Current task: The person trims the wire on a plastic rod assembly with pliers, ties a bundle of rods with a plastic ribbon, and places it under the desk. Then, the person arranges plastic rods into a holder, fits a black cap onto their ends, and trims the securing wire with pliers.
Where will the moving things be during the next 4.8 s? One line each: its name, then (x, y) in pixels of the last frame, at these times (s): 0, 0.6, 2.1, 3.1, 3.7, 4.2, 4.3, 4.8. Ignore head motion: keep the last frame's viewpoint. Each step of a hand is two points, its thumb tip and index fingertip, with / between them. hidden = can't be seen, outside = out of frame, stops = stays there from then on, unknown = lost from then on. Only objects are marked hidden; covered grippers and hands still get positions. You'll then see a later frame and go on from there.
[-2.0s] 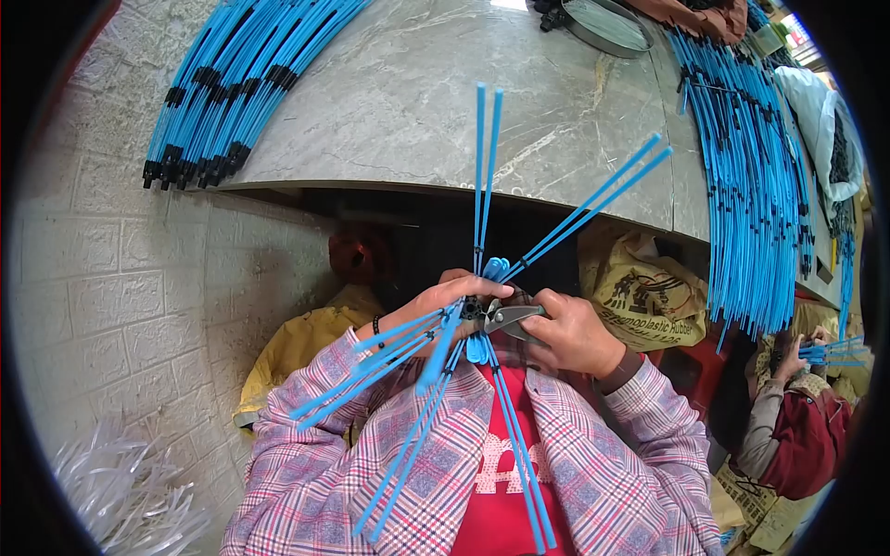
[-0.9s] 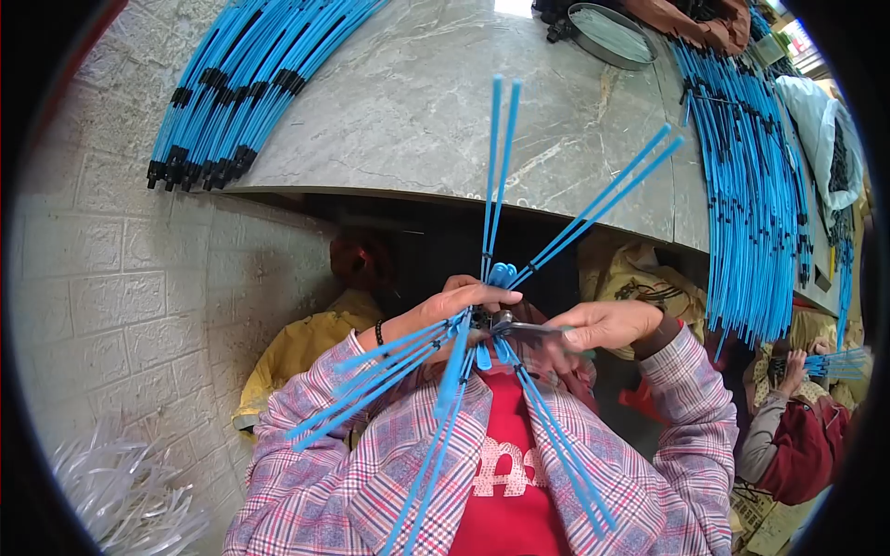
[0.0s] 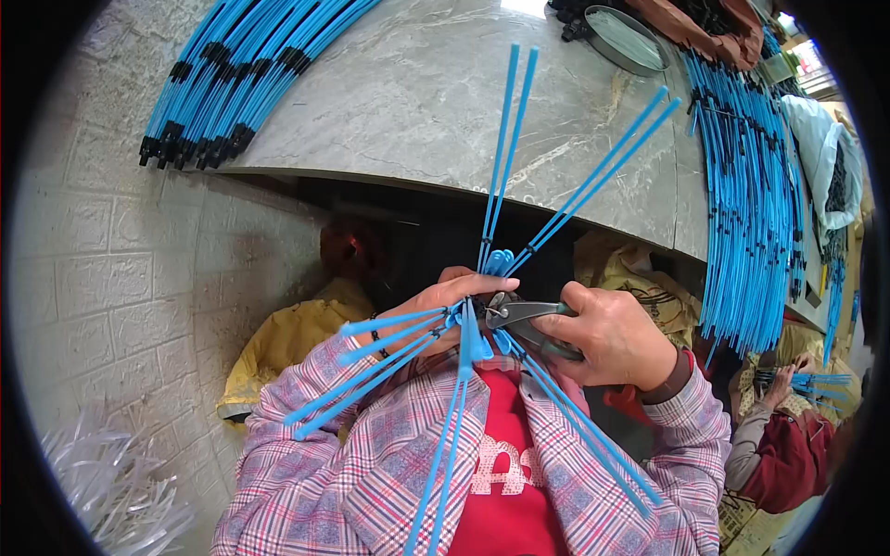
blue plastic rod assembly: (476, 314) (474, 309) (469, 156) outside (231, 2) (232, 11) (231, 14) hidden
green-handled pliers: (531, 317) (524, 311) (649, 127) stops
left hand: (485, 325)/(511, 283) (486, 327)/(513, 285) (475, 253)/(481, 230) (227, 85)/(235, 74) (220, 76)/(221, 33) (231, 86)/(227, 52) (235, 91)/(226, 60) (212, 353)/(208, 347)
right hand: (560, 358)/(543, 324) (547, 325)/(547, 306) (659, 152)/(675, 150) (549, 188)/(552, 164) (560, 173)/(566, 164) (561, 176)/(569, 165) (563, 176)/(570, 167) (558, 184)/(562, 177)

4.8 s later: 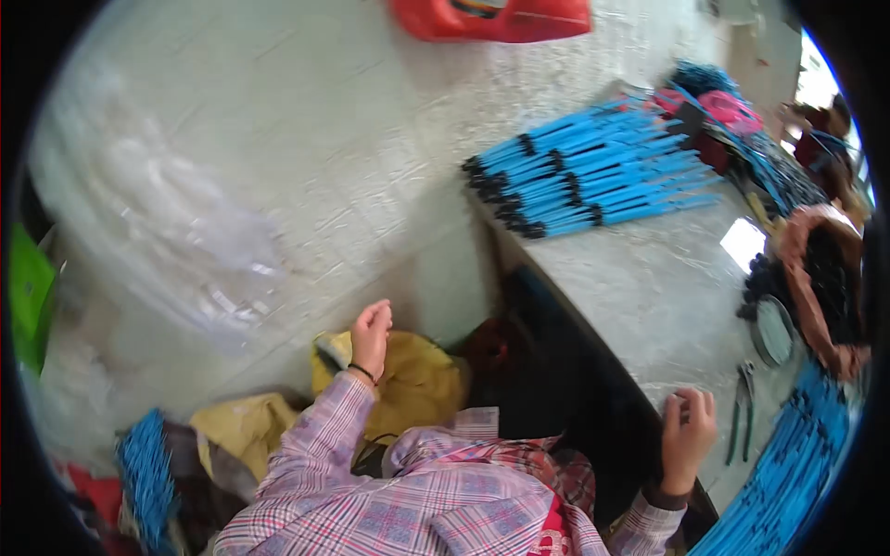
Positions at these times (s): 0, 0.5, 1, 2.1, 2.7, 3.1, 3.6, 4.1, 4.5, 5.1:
bundle of blue rod assemblies: (584, 174) (584, 174) (584, 174) (584, 174) (584, 174) (584, 174) (584, 174) (584, 174) (584, 174) (608, 202)
white plastic ribbon: hidden hidden (413, 314) (579, 418) (458, 353) (525, 464) (591, 259) (615, 165) (607, 183) (599, 217)
left hand: (389, 312)/(388, 306) (291, 279)/(301, 274) (472, 372)/(476, 369) (560, 436)/(572, 464) (514, 393)/(505, 425) (485, 435)/(486, 455) (496, 167)/(483, 191) (570, 99)/(565, 104) (568, 119)/(559, 127) (571, 144)/(576, 164)
right hand: (675, 401)/(680, 398) (675, 403)/(681, 400) (531, 405)/(543, 379) (583, 452)/(585, 464) (570, 496)/(603, 459) (608, 491)/(577, 465) (710, 346)/(673, 370) (668, 211)/(653, 234) (676, 205)/(666, 217) (666, 219)/(647, 206)

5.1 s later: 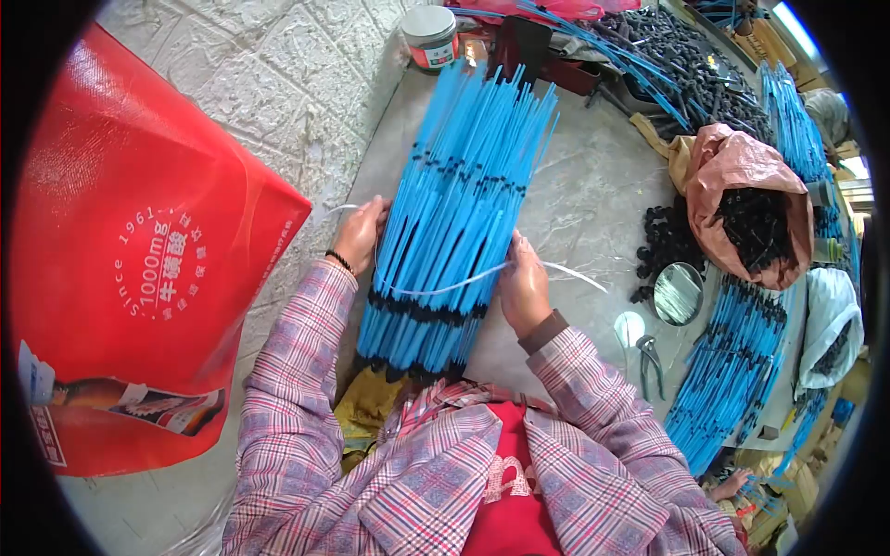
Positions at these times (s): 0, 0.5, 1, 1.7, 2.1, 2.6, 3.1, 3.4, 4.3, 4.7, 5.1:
bundle of blue rod assemblies: (452, 229) (584, 302) (595, 342) (603, 356) (591, 362) (554, 296) (526, 276) (556, 282) (469, 267) (458, 272) (458, 266)
white plastic ribbon: (452, 286) (472, 346) (498, 354) (505, 358) (513, 354) (496, 305) (496, 263) (504, 274) (451, 241) (437, 254) (439, 252)
left hand: (377, 197)/(395, 202) (486, 252)/(506, 267) (519, 285)/(532, 283) (539, 255)/(533, 303) (555, 274)/(522, 304) (542, 234)/(521, 239) (491, 301)/(496, 302) (492, 312)/(485, 339) (435, 274)/(424, 298) (426, 288)/(421, 311) (359, 316)/(366, 336)
right hand: (528, 240)/(499, 229) (522, 258)/(493, 255) (512, 267)/(496, 268) (552, 305)/(538, 291) (550, 408)/(554, 381) (489, 360)/(480, 363) (501, 320)/(503, 355) (519, 306)/(514, 329) (642, 286)/(648, 276) (476, 272)/(468, 250) (470, 222)/(482, 219)

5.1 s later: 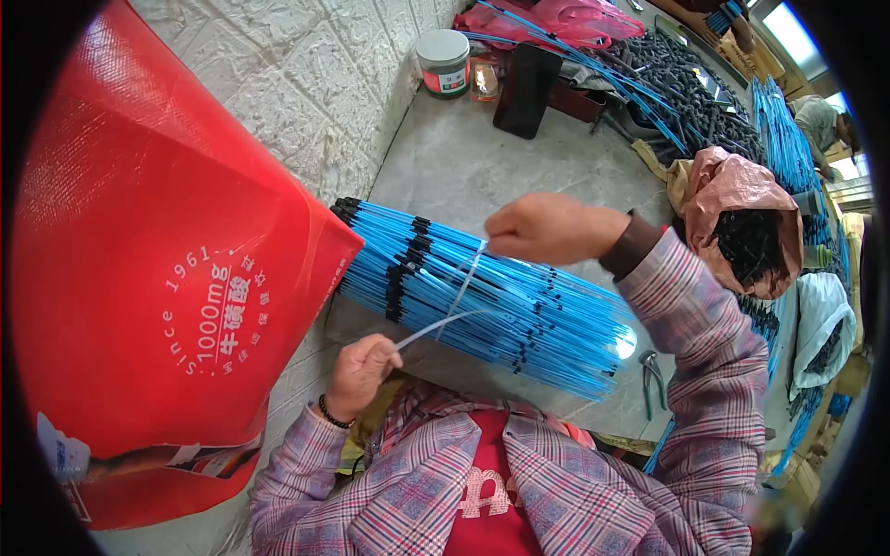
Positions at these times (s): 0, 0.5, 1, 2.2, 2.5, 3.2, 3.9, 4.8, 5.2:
bundle of blue rod assemblies: (480, 295) (477, 298) (483, 320) (483, 307) (483, 320) (494, 302) (518, 293) (542, 284) (538, 279)
white plastic ribbon: (466, 282) (463, 291) (461, 341) (417, 309) (422, 345) (466, 323) (502, 172) (502, 266) (500, 271)
left hand: (384, 345)/(389, 364) (413, 391)/(412, 396) (482, 300)/(471, 330) (392, 228)/(405, 259) (404, 317)/(402, 353) (498, 192)/(489, 214) (500, 186)/(487, 202) (514, 203)/(507, 224) (506, 194)/(503, 219)
right hand: (498, 255)/(508, 251) (512, 184)/(520, 195) (462, 241)/(462, 262) (428, 262)/(430, 275) (436, 298)/(443, 309) (455, 251)/(456, 263) (462, 249)/(465, 257) (467, 315)/(487, 321) (472, 344)/(499, 340)

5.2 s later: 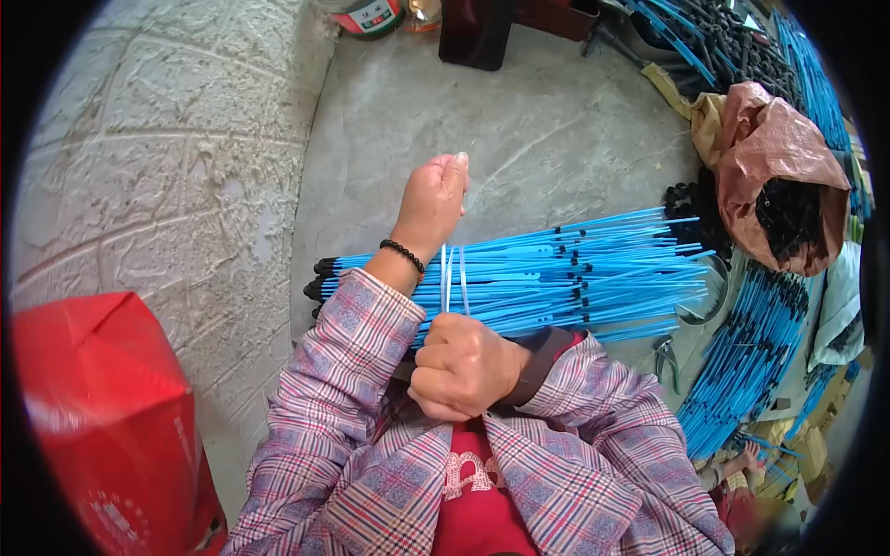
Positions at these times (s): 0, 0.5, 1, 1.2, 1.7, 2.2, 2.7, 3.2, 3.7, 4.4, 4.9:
bundle of blue rod assemblies: (508, 285) (531, 336) (463, 354) (447, 364) (431, 396) (433, 382) (442, 368) (416, 366) (432, 356) (425, 354) (420, 355)
white plastic ribbon: (453, 278) (449, 356) (441, 342) (443, 349) (376, 305) (427, 360) (415, 363) (402, 358) (399, 345) (408, 341) (415, 338)
left hand: (461, 157)/(463, 191) (409, 132)/(415, 162) (429, 346)/(392, 303) (457, 338)/(458, 317) (429, 381)/(425, 360) (381, 361)/(408, 375) (397, 350)/(397, 340) (406, 352)/(406, 334) (407, 352)/(412, 340) (410, 350)/(424, 342) (409, 359)/(422, 352)
right hand: (417, 387)/(450, 384) (417, 264)/(418, 294) (393, 259)/(416, 291) (371, 291)/(397, 323) (353, 354)/(356, 374) (522, 437)/(511, 427) (426, 362)/(376, 314) (411, 326)/(384, 289) (381, 321)/(396, 296) (364, 310)/(387, 292) (391, 324)/(406, 319)

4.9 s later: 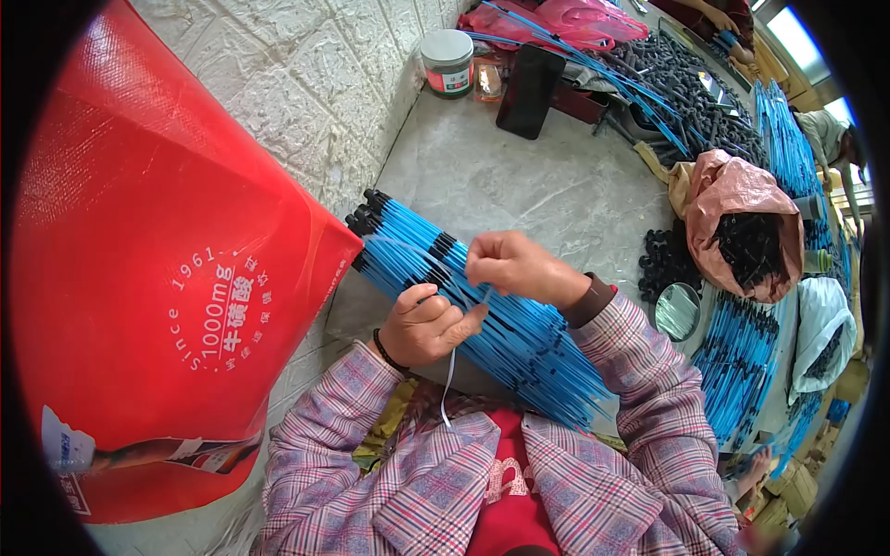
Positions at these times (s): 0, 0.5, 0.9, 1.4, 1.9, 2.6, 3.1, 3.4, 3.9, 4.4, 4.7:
bundle of blue rod assemblies: (481, 311) (480, 311) (490, 305) (503, 294) (510, 296) (524, 306) (534, 294) (541, 281) (545, 289) (546, 301) (549, 301)
white plastic ribbon: (480, 297) (469, 296) (486, 279) (506, 281) (512, 281) (521, 295) (526, 293) (531, 284) (538, 290) (533, 293) (544, 281)
left hand: (467, 321)/(484, 308) (467, 319)/(477, 308) (430, 316)/(429, 299) (490, 297)/(497, 297) (511, 320)/(494, 328) (520, 340)/(494, 339) (491, 352)/(460, 362) (475, 327)/(454, 349) (440, 264)/(436, 300) (528, 214)/(510, 173) (547, 301)/(544, 262)
right hand: (470, 279)/(474, 283) (458, 269)/(467, 278) (524, 227)/(528, 228) (540, 298)/(535, 286) (539, 265)/(537, 254) (507, 235)/(501, 226) (529, 231)/(529, 226) (537, 223)/(538, 218) (543, 254)/(540, 248) (542, 262)/(537, 263) (551, 254)/(544, 264)

